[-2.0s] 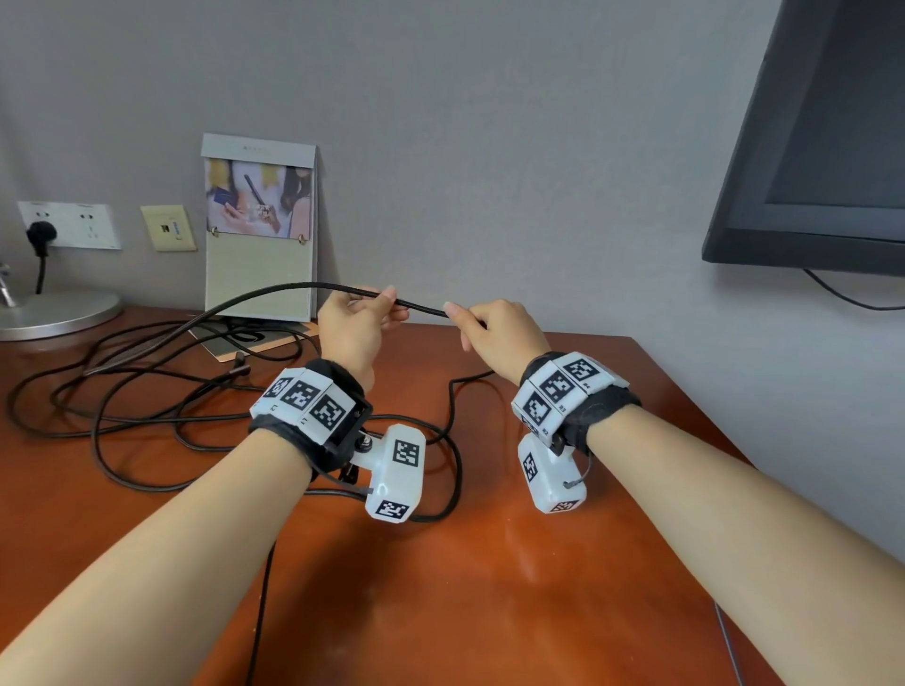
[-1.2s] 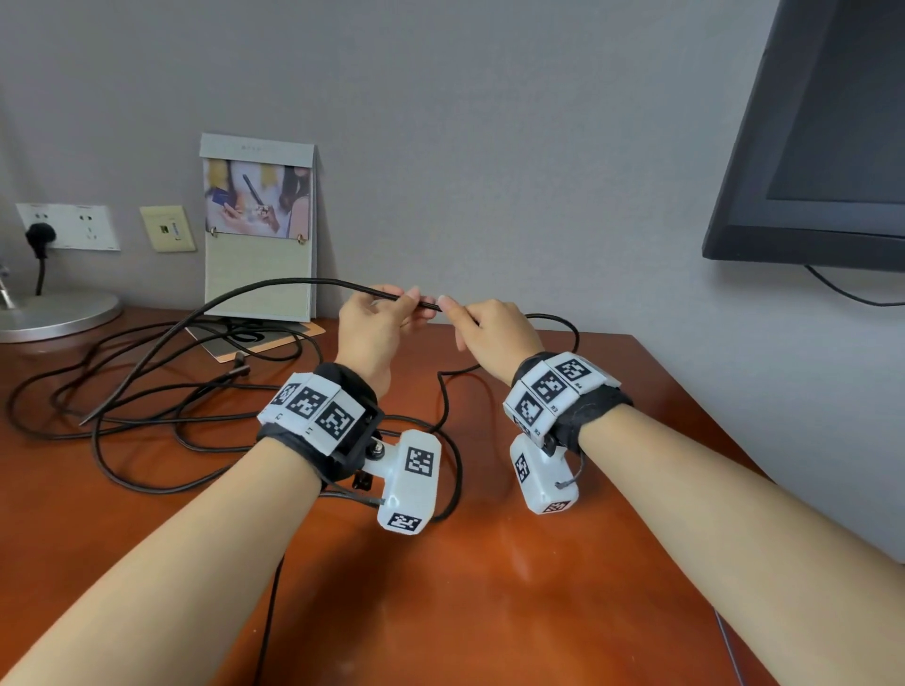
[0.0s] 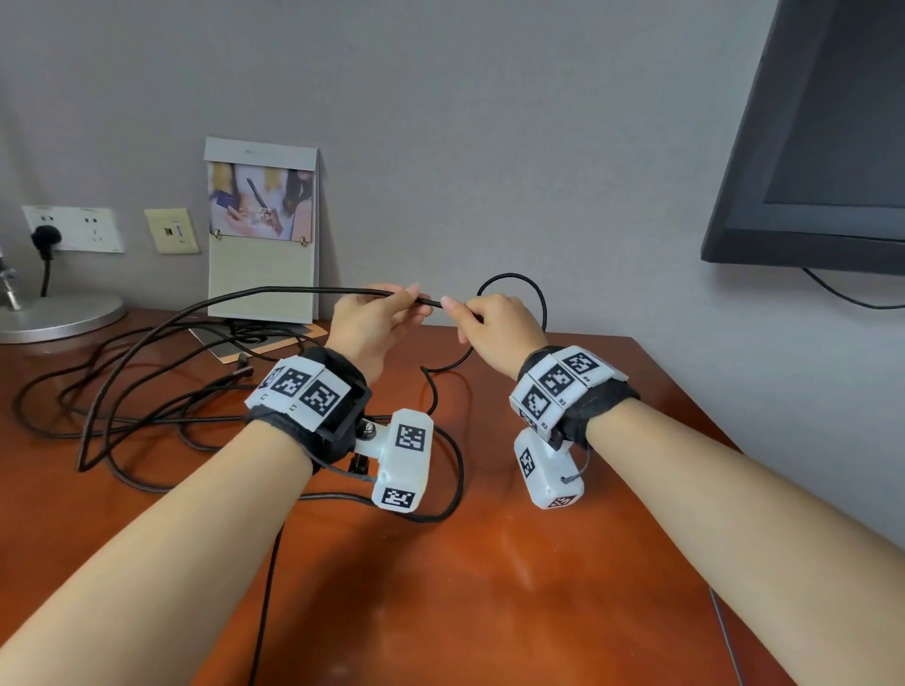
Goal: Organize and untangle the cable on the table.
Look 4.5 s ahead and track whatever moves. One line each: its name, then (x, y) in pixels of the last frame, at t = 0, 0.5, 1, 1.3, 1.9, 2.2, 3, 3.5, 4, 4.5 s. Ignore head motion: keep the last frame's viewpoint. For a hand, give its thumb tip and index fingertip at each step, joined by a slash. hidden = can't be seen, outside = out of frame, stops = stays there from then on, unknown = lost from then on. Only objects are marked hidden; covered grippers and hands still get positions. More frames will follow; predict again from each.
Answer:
long black cable: (346, 291) (347, 282) (342, 280) (342, 280) (349, 270) (352, 271) (348, 276) (342, 289) (374, 254) (340, 251)
left hand: (415, 289)/(411, 292) (412, 286)/(411, 288) (398, 285)/(397, 288) (383, 285)/(381, 287) (404, 287)/(392, 288) (400, 291)/(387, 288) (387, 288)/(380, 286) (374, 292)/(372, 288) (412, 250)/(403, 248) (363, 246)/(351, 239)
right hand: (444, 296)/(466, 340) (437, 294)/(464, 337) (439, 300)/(467, 342) (448, 306)/(480, 351) (443, 313)/(489, 352) (443, 313)/(489, 349) (443, 327)/(486, 358) (448, 317)/(485, 346) (457, 256)/(480, 292) (464, 248)/(473, 282)

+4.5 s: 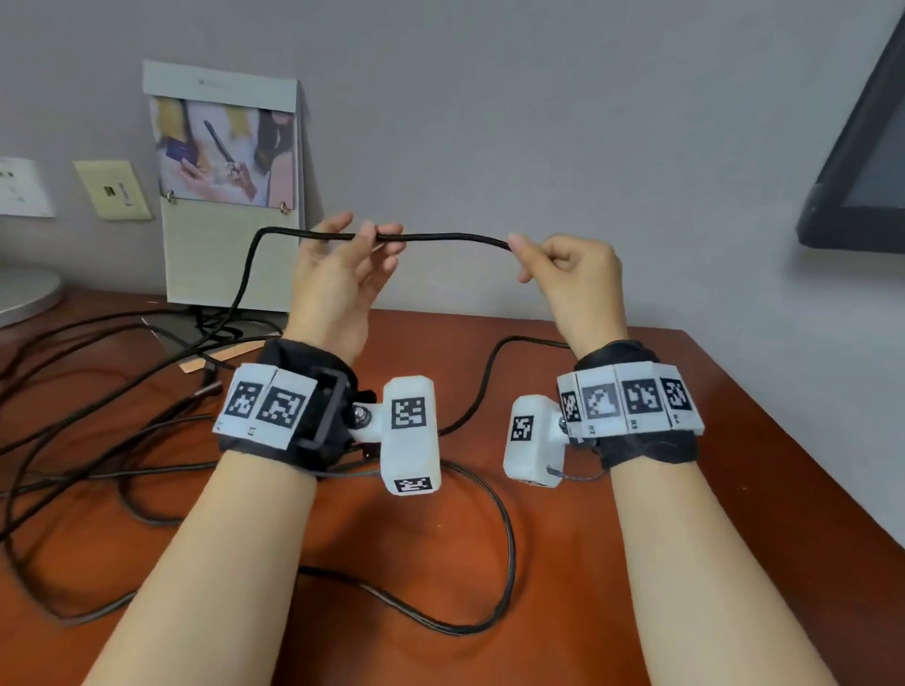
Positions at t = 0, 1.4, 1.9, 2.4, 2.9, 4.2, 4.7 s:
long black cable: (332, 236) (365, 236) (366, 234) (351, 232) (337, 229) (332, 224) (330, 233)
left hand: (366, 228)/(349, 217) (441, 245)/(443, 246) (431, 246)/(428, 249) (397, 233)/(385, 233) (375, 228)/(355, 223) (387, 223)/(374, 229) (373, 226)/(354, 237)
right hand: (513, 234)/(522, 281) (470, 249)/(491, 294) (462, 248)/(482, 291) (464, 250)/(481, 292) (459, 255)/(477, 290) (466, 241)/(477, 283) (469, 247)/(478, 288)

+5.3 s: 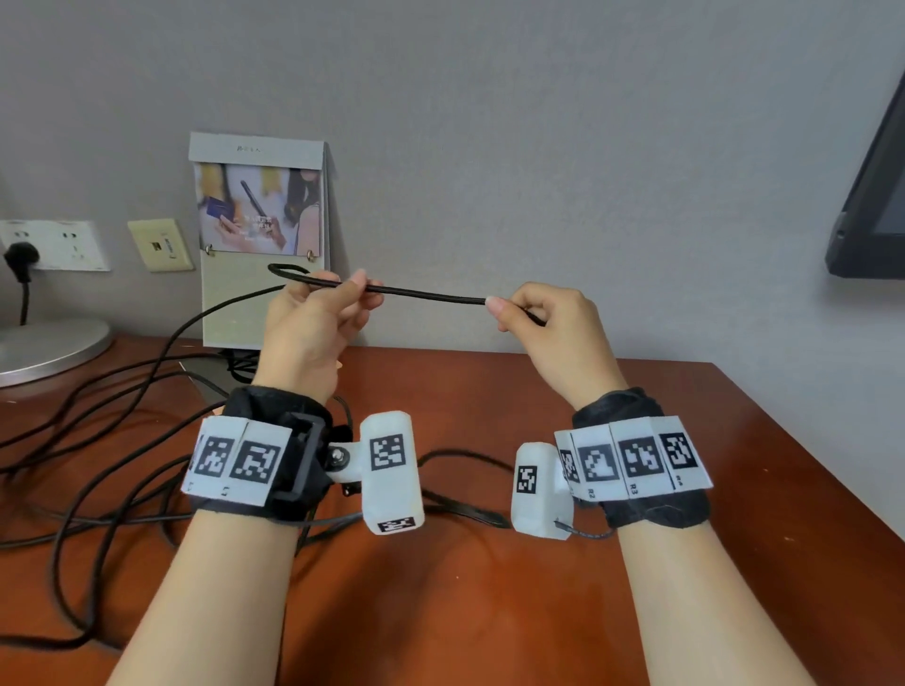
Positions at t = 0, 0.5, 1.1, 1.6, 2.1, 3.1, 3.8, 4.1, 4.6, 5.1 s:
long black cable: (325, 283) (355, 286) (361, 290) (364, 282) (374, 281) (359, 279) (351, 279) (355, 254) (377, 281) (356, 283)
left hand: (362, 273)/(355, 274) (405, 277)/(402, 282) (413, 285)/(418, 285) (416, 280)/(420, 287) (431, 280)/(438, 292) (408, 273)/(410, 281) (391, 267)/(393, 275) (327, 250)/(340, 261) (363, 263)/(362, 273) (396, 272)/(398, 277)
right hand: (487, 294)/(501, 330) (491, 295)/(500, 325) (483, 290)/(498, 325) (468, 290)/(485, 331) (474, 290)/(488, 329) (474, 292)/(488, 331) (487, 287)/(501, 326) (507, 278)/(517, 322) (492, 283)/(505, 320) (480, 290)/(491, 326)

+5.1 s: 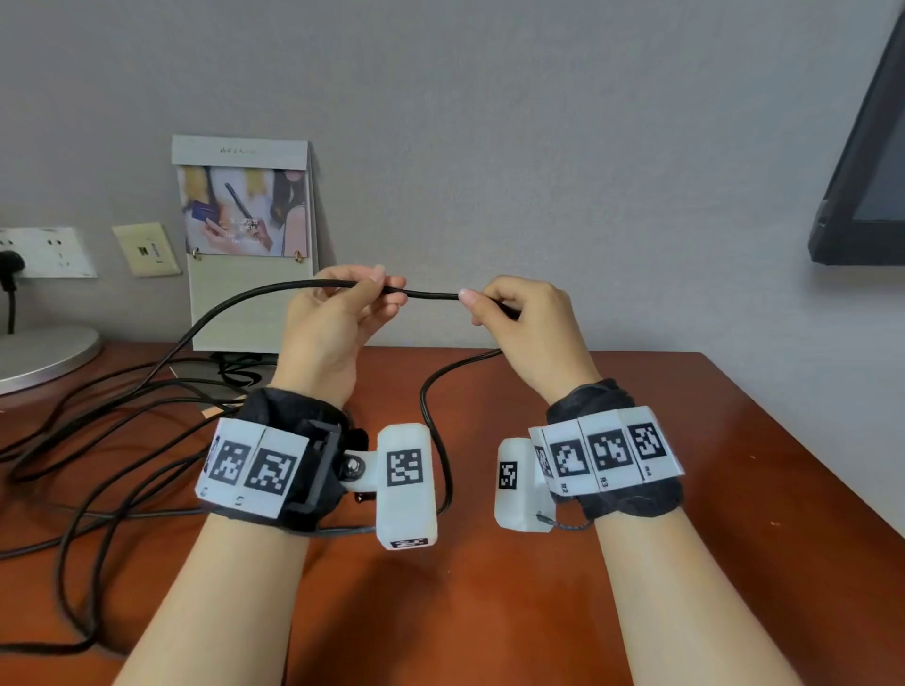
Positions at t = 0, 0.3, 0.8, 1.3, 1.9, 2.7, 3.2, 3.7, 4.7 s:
long black cable: (339, 283) (333, 281) (341, 277) (380, 279) (339, 301) (366, 278) (336, 292) (313, 286) (328, 279)
left hand: (380, 271)/(381, 276) (366, 265)/(367, 270) (380, 260)/(379, 265) (343, 263)/(345, 269) (403, 282)/(399, 286) (327, 260)/(327, 262) (380, 264)/(388, 279) (350, 256)/(354, 262) (372, 252)/(376, 255)
right hand: (464, 287)/(476, 323) (465, 288)/(476, 318) (459, 321)/(464, 322) (494, 291)/(491, 303) (450, 310)/(446, 308) (474, 302)/(467, 314) (454, 314)/(444, 320) (441, 355)/(441, 332) (467, 304)/(467, 313)

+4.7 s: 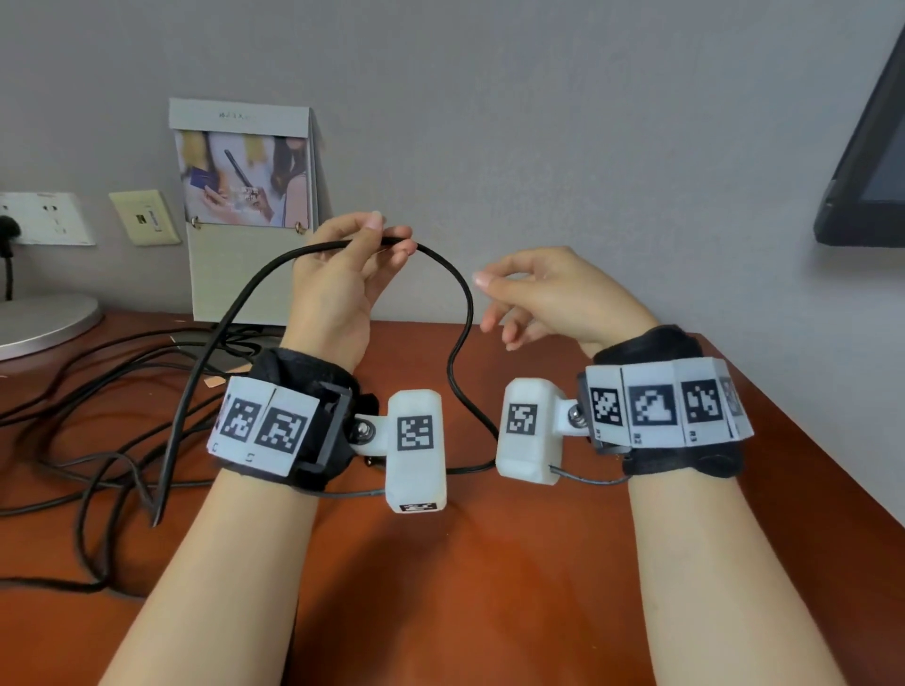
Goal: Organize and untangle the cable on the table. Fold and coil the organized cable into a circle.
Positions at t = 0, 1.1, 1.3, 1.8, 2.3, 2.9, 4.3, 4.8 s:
long black cable: (332, 246) (332, 252) (326, 267) (331, 255) (329, 240) (304, 242) (445, 254) (428, 189)
left hand: (377, 220)/(380, 223) (380, 222)/(391, 234) (385, 235)/(409, 255) (408, 258)/(418, 262) (376, 243)/(390, 240) (337, 233)/(331, 231) (418, 266)/(423, 265) (396, 236)/(407, 238)
right hand: (471, 274)/(471, 284) (477, 286)/(487, 318) (467, 288)/(479, 319) (443, 286)/(468, 319) (449, 274)/(492, 317) (468, 262)/(513, 300) (483, 251)/(471, 272) (489, 246)/(473, 287)

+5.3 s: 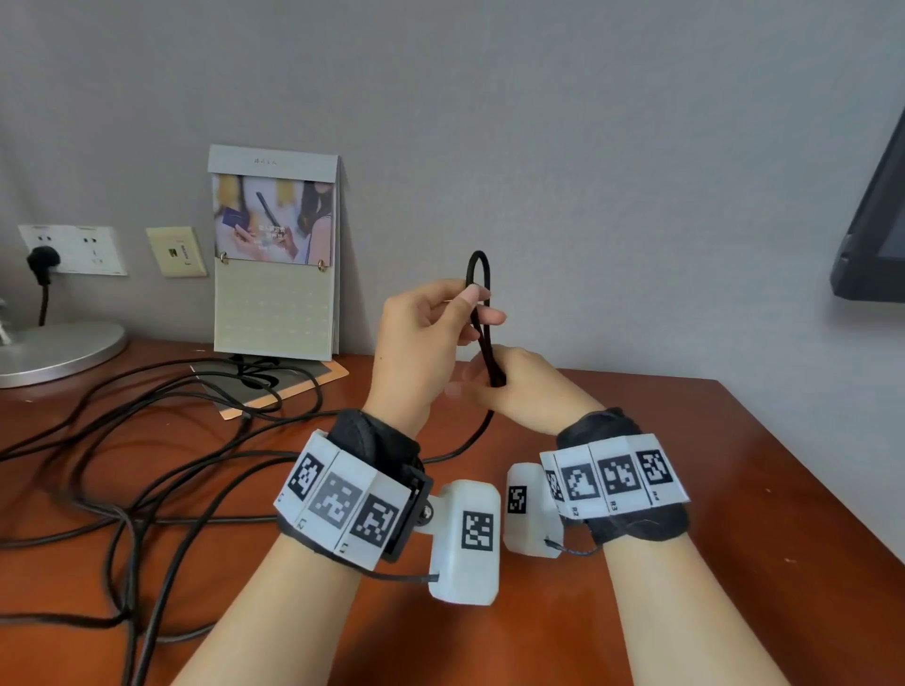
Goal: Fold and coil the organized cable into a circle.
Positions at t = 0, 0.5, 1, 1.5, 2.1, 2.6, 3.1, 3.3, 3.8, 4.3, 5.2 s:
long black cable: (478, 256) (481, 263) (496, 248) (472, 279) (503, 350) (511, 363) (490, 378) (484, 390) (440, 329) (502, 331) (480, 315)
left hand: (467, 286)/(490, 292) (447, 285)/(469, 286) (455, 325)/(456, 323) (479, 307)/(502, 316) (496, 364)/(500, 342) (485, 366)/(500, 385) (462, 366)/(464, 404) (450, 368)/(452, 379) (493, 376)/(504, 284) (505, 369)/(503, 293) (454, 289)/(475, 285)
right hand: (443, 383)/(465, 379) (493, 305)/(493, 275) (596, 266)/(571, 280) (455, 343)/(468, 324) (507, 304)/(507, 318) (520, 287)/(527, 290) (568, 275)/(561, 266) (555, 278)/(547, 277) (501, 299)/(487, 318) (525, 310)/(515, 318) (464, 319)/(468, 334)

